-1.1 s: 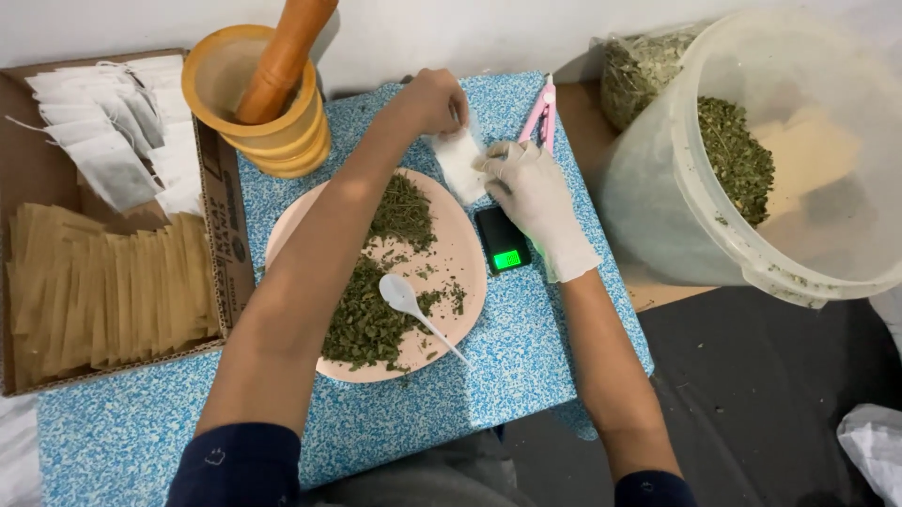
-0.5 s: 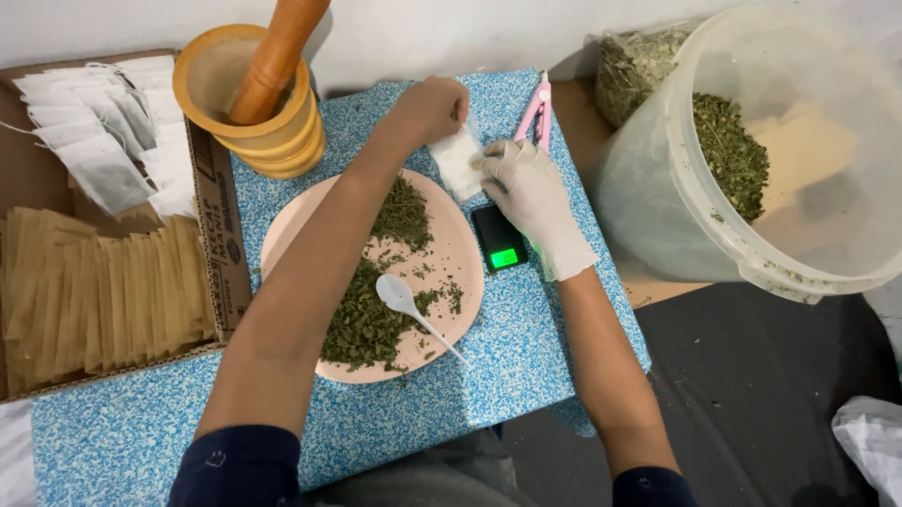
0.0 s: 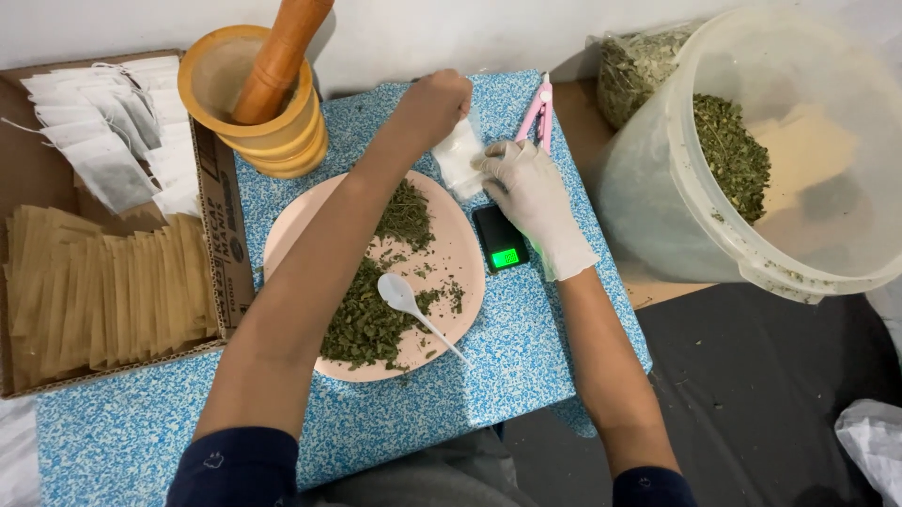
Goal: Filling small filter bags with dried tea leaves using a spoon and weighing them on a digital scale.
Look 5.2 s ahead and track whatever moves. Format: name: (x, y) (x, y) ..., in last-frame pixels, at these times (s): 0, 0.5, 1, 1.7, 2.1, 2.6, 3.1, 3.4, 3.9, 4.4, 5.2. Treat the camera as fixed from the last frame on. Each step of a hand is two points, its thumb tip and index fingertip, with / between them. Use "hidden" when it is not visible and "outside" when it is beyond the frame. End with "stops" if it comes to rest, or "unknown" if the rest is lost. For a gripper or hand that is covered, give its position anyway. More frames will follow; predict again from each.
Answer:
small white filter bag: (457, 142) (457, 116) (487, 187) (306, 215) (317, 249) (321, 274) (291, 299) (278, 281) (292, 275) (311, 275) (334, 272)
left hand: (447, 105)/(456, 116) (431, 64)/(452, 39) (459, 149)/(461, 154) (328, 257)/(299, 227) (337, 294)/(328, 274) (312, 308)/(308, 308) (300, 316)/(301, 341) (300, 309)/(302, 336) (326, 307)/(316, 319) (306, 306)/(301, 318) (305, 295)/(310, 271)
right hand: (485, 181)/(476, 159) (487, 181)/(476, 161) (492, 168)/(482, 166) (335, 240)/(335, 240) (331, 277)/(322, 280) (325, 303)/(323, 281) (325, 310)/(320, 308) (335, 299)/(322, 296) (330, 293)/(323, 292) (332, 293)/(328, 296) (343, 304)/(339, 306)

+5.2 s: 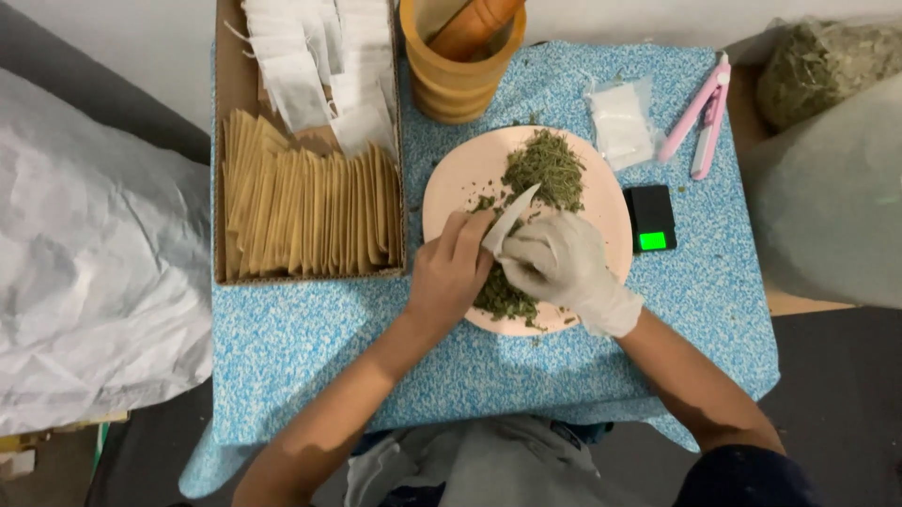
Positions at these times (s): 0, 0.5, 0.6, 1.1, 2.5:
small white filter bag: (509, 220) (490, 246) (497, 249) (496, 265) (497, 234)
left hand: (474, 236)/(495, 213) (485, 242)/(496, 220) (490, 245)/(494, 221) (502, 242)/(482, 202) (512, 255)/(492, 213)
right hand: (505, 252)/(506, 253) (500, 273)/(496, 258) (526, 254)/(501, 257) (495, 229)/(474, 233) (529, 260)/(537, 179)

